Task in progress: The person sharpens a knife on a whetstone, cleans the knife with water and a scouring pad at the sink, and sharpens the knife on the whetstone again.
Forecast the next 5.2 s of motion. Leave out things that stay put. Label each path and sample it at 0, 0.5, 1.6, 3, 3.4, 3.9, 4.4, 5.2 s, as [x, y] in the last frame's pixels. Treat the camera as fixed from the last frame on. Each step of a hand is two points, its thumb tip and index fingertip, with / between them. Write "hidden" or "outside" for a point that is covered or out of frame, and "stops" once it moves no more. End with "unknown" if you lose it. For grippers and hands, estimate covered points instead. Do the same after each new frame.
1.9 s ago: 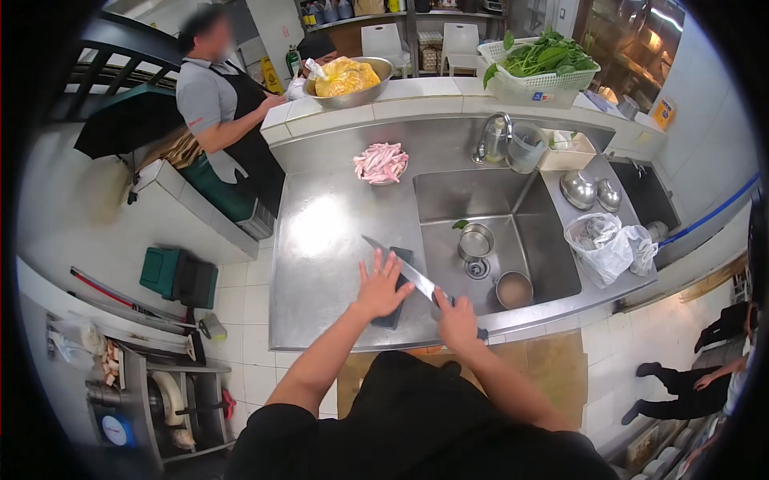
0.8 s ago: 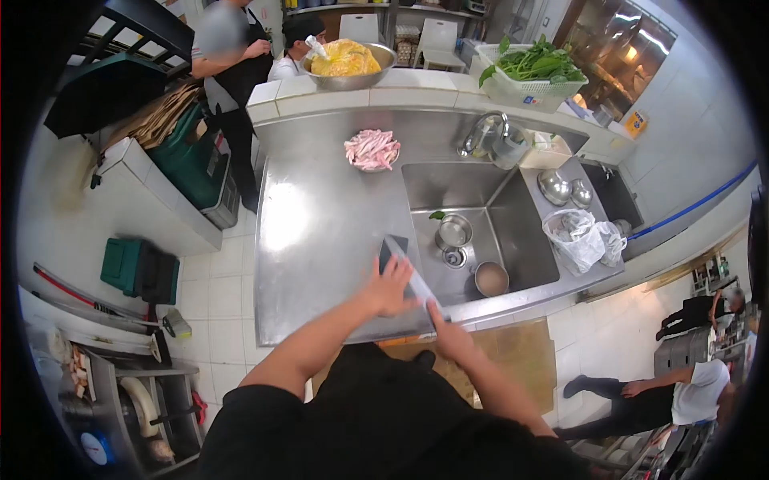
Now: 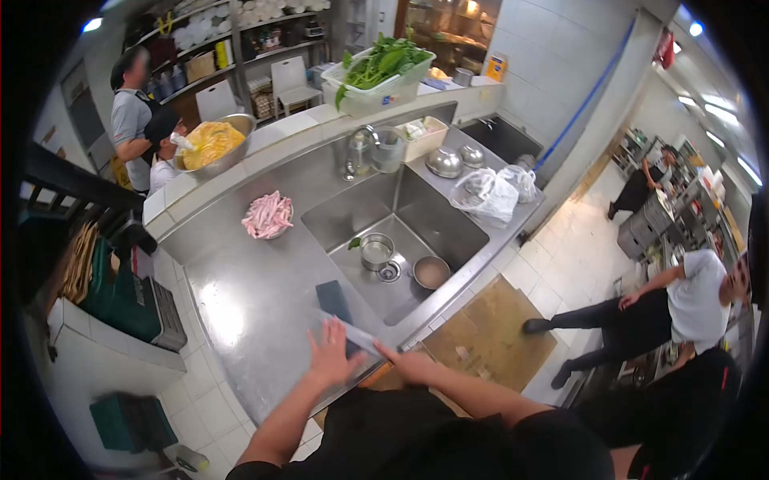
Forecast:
large kitchen knife with black handle: [365, 341] [385, 356] [367, 315] [361, 333] [376, 343] [395, 350] [363, 341] [383, 327]
left hand: [366, 352]/[339, 320] [391, 375]/[363, 340] [370, 321]/[341, 295] [363, 342]/[328, 319] [385, 360]/[354, 330] [396, 360]/[369, 330] [368, 353]/[333, 327] [387, 341]/[363, 313]
right hand: [402, 365]/[376, 339] [428, 379]/[403, 355] [401, 340]/[377, 313] [398, 346]/[369, 326] [421, 363]/[394, 340] [435, 373]/[411, 350] [402, 358]/[372, 335] [425, 346]/[401, 324]

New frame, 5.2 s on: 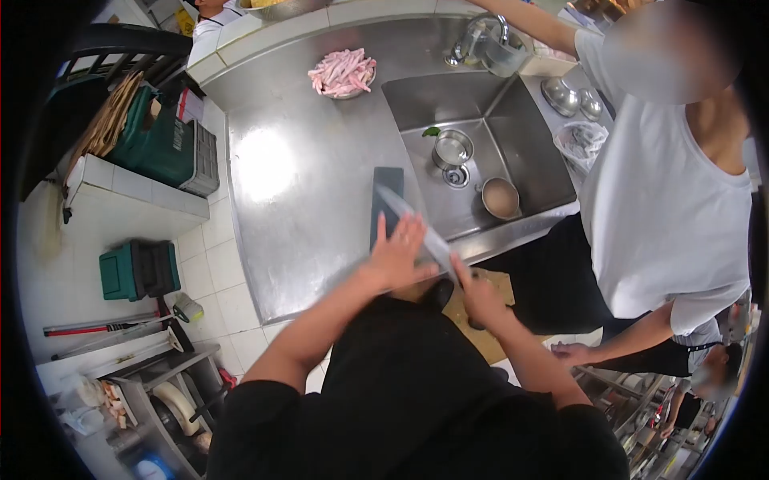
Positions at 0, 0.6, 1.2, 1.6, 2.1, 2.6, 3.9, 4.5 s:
large kitchen knife with black handle: [435, 245] [431, 234] [407, 236] [405, 186] [450, 294] [431, 227] [432, 240] [434, 212]
right hand: [470, 286]/[457, 251] [463, 288]/[452, 249] [442, 277]/[423, 240] [430, 219]/[414, 182] [476, 328]/[460, 309] [443, 239]/[450, 260] [447, 255]/[457, 280] [442, 214]/[454, 238]

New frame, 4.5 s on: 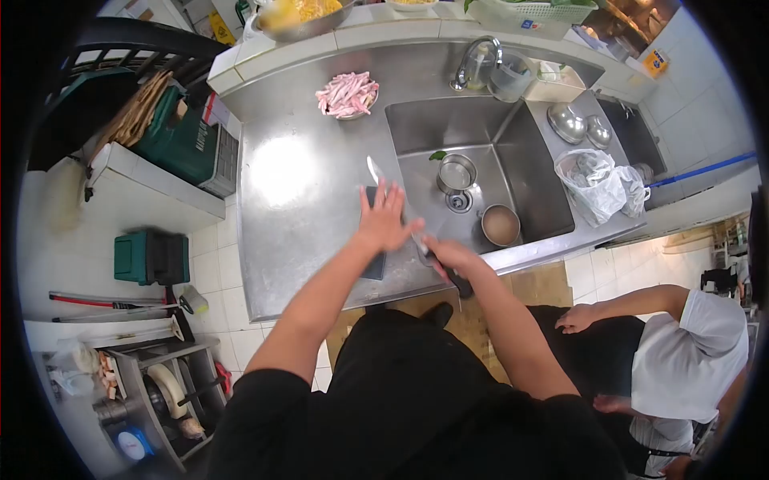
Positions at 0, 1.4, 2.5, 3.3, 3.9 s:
large kitchen knife with black handle: [416, 233] [545, 201] [512, 142] [531, 185] [448, 298]
left hand: [422, 220]/[398, 186] [502, 109]/[507, 118] [493, 115]/[498, 122] [460, 78]/[440, 74] [450, 303]/[430, 265]
right hand: [423, 236]/[434, 260] [555, 228]/[551, 252] [529, 179]/[529, 154] [540, 216]/[531, 214] [465, 311]/[464, 320]

